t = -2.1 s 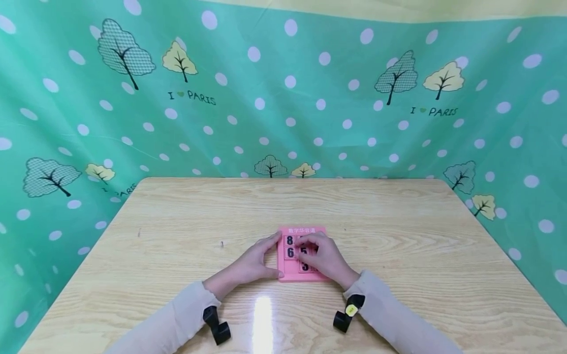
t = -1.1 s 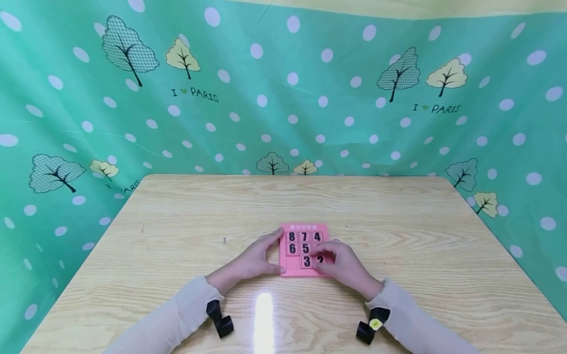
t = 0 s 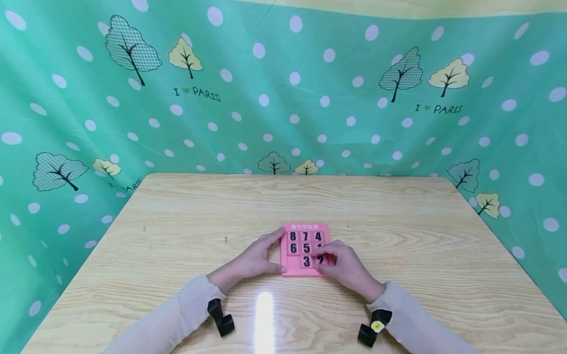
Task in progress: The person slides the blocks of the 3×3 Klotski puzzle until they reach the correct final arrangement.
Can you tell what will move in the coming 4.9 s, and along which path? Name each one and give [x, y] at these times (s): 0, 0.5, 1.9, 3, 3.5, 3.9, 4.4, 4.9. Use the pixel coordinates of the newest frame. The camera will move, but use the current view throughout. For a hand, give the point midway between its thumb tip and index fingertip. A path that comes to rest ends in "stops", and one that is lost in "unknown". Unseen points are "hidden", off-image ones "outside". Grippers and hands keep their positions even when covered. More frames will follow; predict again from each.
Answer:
pink number 3 tile: [307, 262] [297, 261] stops
pink number 2 tile: [322, 261] [322, 261] [322, 261] [321, 261] [319, 261] [315, 262] [308, 262] [307, 261]
right hand: [310, 264] [301, 264] [316, 263] [326, 263] [323, 264] [319, 264] [313, 264] [313, 261]

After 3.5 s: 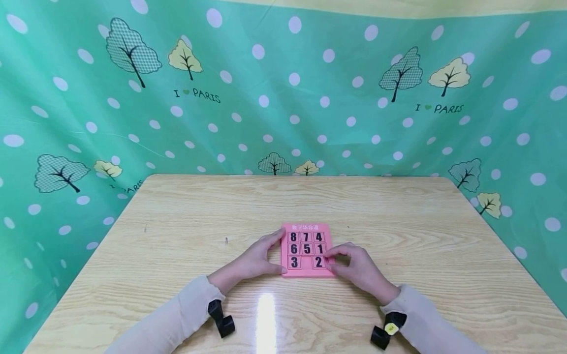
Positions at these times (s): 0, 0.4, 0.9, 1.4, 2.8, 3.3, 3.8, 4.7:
pink number 1 tile: [320, 249] [320, 249] [320, 249] [320, 249] [320, 251] [321, 255] [322, 261] [322, 263]
right hand: [324, 264] [320, 265] [313, 265] [313, 262] [323, 252] [324, 257] [324, 262] [323, 253]

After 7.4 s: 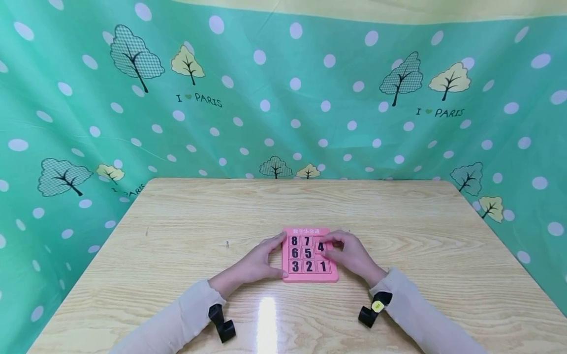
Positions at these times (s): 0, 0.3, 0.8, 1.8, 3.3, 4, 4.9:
right hand: [318, 249] [320, 253] [320, 255] [306, 242] [298, 241] [300, 241] [311, 242]

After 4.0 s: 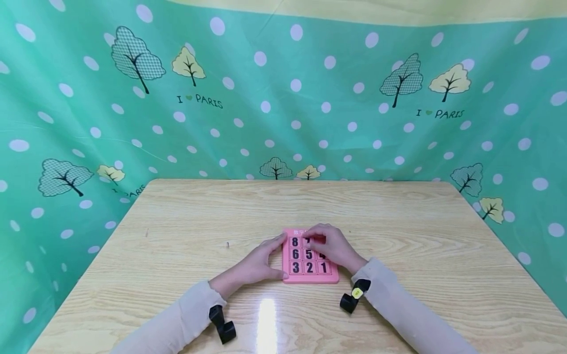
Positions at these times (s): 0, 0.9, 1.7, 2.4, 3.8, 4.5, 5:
pink number 7 tile: [308, 241] [318, 241] [320, 241] [321, 242] hidden hidden hidden
right hand: [300, 242] [311, 243] [315, 242] [300, 243] [287, 241] stops

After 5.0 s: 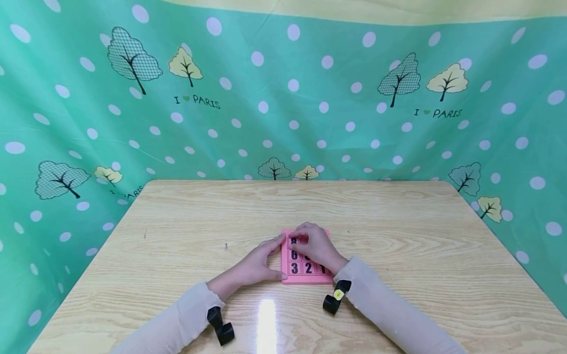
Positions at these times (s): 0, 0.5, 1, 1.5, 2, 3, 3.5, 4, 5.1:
pink number 8 tile: [293, 241] [295, 241] [295, 242] [297, 242] [298, 242] [298, 242] [297, 242] [297, 242] [307, 242]
right hand: [285, 243] [287, 243] [291, 243] [293, 243] [296, 244] [292, 244] [287, 243] [288, 243] [297, 244]

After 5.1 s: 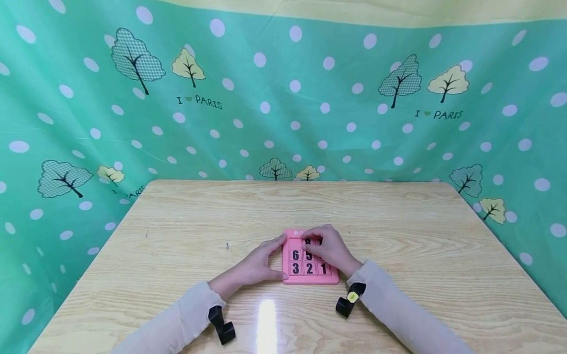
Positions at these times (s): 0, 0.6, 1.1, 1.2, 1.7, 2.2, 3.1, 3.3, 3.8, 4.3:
pink number 6 tile: [295, 256] [295, 256] [295, 255] [295, 255] [296, 255] [295, 254] [295, 245] stops
right hand: [298, 244] [297, 251] [296, 256] [296, 257] [296, 256] [296, 255] [296, 245] [296, 244] [296, 247] [298, 262]

